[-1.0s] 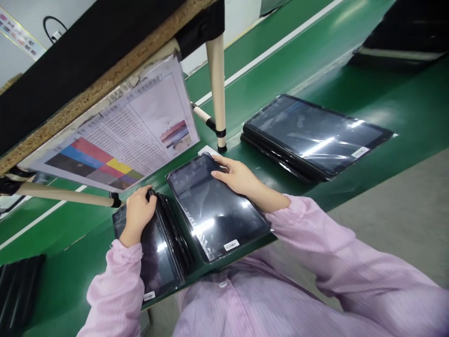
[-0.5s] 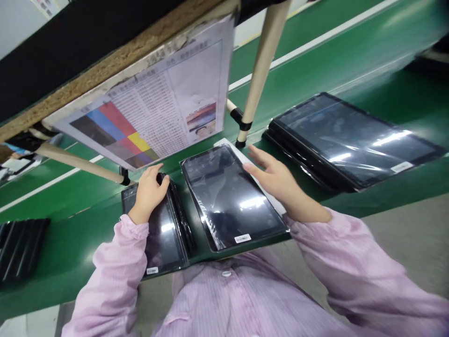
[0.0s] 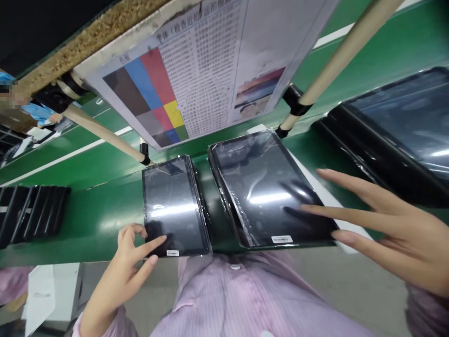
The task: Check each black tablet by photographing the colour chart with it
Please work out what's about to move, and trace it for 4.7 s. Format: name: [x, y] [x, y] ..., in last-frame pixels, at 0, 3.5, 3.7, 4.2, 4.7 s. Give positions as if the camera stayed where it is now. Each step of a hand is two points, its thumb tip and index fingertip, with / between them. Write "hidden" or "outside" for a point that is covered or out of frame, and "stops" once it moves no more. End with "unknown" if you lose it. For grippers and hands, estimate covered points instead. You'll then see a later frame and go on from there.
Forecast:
white foam strip: [326, 198] [448, 192] outside hidden hidden
left hand: [151, 253]/[163, 239] [218, 260]/[233, 240] [265, 255]/[276, 235] [229, 248]/[249, 222] [177, 258]/[184, 243]
right hand: [332, 226]/[303, 210] outside/[445, 188] outside unknown

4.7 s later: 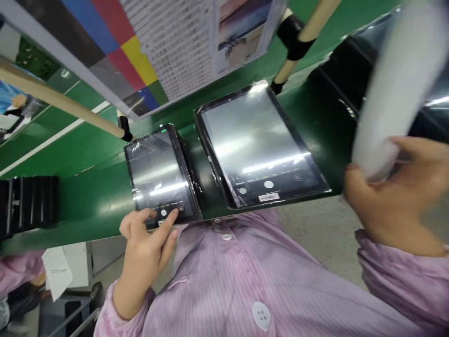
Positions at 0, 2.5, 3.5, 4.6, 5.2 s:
black tablet in clear film: [159, 175] [152, 164] [166, 142] [161, 180] [171, 186]
left hand: [168, 227]/[173, 213] [98, 224]/[106, 193] [196, 215]/[121, 198] [120, 224]/[111, 198] [127, 224]/[120, 200]

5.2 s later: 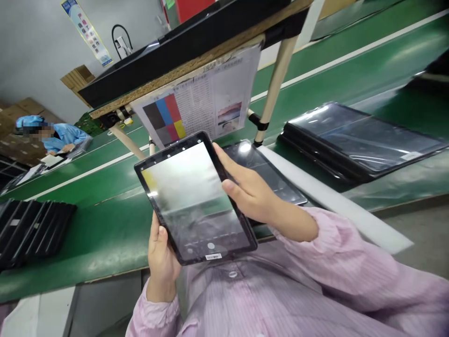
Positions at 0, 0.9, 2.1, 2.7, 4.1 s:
black tablet in clear film: [194, 198] [161, 221] stops
black tablet in clear film: [263, 170] [263, 170] [215, 168] [195, 164] [200, 167]
left hand: [161, 222]/[154, 208] [147, 209]/[142, 201] [208, 213]/[175, 190] [213, 217]/[163, 199] [222, 225]/[176, 212]
right hand: [221, 184]/[214, 140] [278, 165]/[270, 160] [268, 208]/[267, 141] [244, 163]/[217, 161] [258, 181]/[223, 175]

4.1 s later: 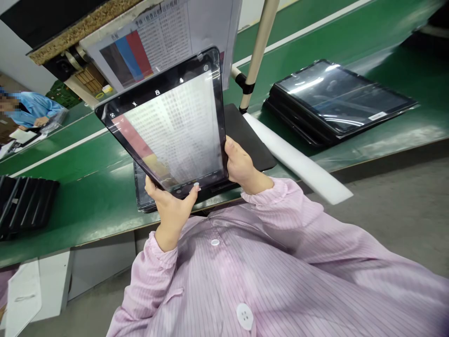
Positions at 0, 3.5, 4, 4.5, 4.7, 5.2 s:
black tablet in clear film: [172, 126] [240, 143] [228, 140] stops
left hand: [196, 186]/[149, 174] [205, 139]/[198, 133] [193, 144]/[182, 135] [147, 169]/[150, 162] [149, 171]/[150, 165] [161, 172]/[163, 166]

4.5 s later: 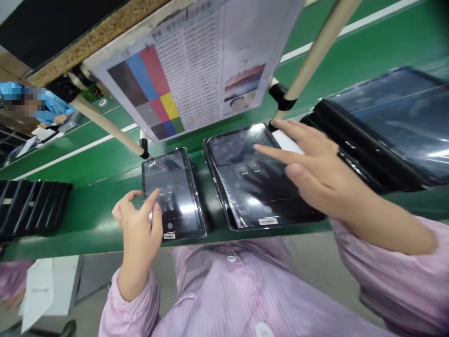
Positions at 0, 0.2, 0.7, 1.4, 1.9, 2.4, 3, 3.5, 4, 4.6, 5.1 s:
black tablet in clear film: [258, 178] [258, 178] [258, 178] [258, 178] [258, 178] [258, 178] [258, 178] [258, 178] [259, 177] [261, 176] [268, 181]
left hand: [154, 203]/[158, 191] [156, 200]/[158, 189] [170, 204]/[172, 193] [174, 200]/[178, 190] [187, 217]/[197, 201] [185, 227]/[199, 212] [191, 231]/[206, 222] [235, 228]/[222, 192] [249, 226]/[220, 188] [252, 222]/[223, 183] [233, 179]/[234, 177]
right hand: [279, 165]/[252, 152] [298, 167]/[266, 154] [295, 166]/[271, 168] [285, 188]/[266, 180] [295, 184]/[270, 182] [265, 220]/[247, 215] [319, 191]/[283, 182] [301, 146]/[278, 138] [286, 132]/[265, 125] [285, 131]/[267, 123] [288, 130]/[266, 128]

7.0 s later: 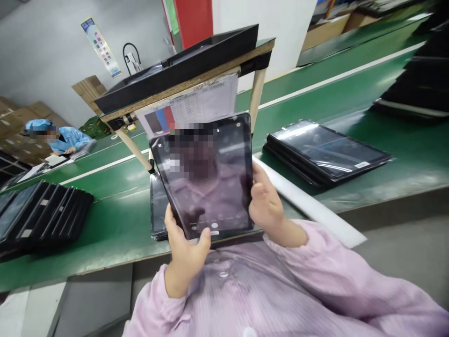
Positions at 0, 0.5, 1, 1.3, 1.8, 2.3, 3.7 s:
black tablet in clear film: [207, 178] [193, 167] [194, 164] [190, 160] [190, 159] [190, 160] [194, 166]
left hand: [204, 229]/[169, 205] [202, 213]/[164, 197] [204, 212]/[167, 198] [204, 212]/[167, 198] [206, 213]/[166, 198] [199, 217]/[167, 198] [198, 221]/[166, 197]
right hand: [260, 182]/[242, 159] [234, 166]/[215, 176] [236, 167]/[217, 178] [236, 167]/[218, 175] [236, 167]/[218, 176] [236, 166]/[219, 176] [236, 167]/[223, 174]

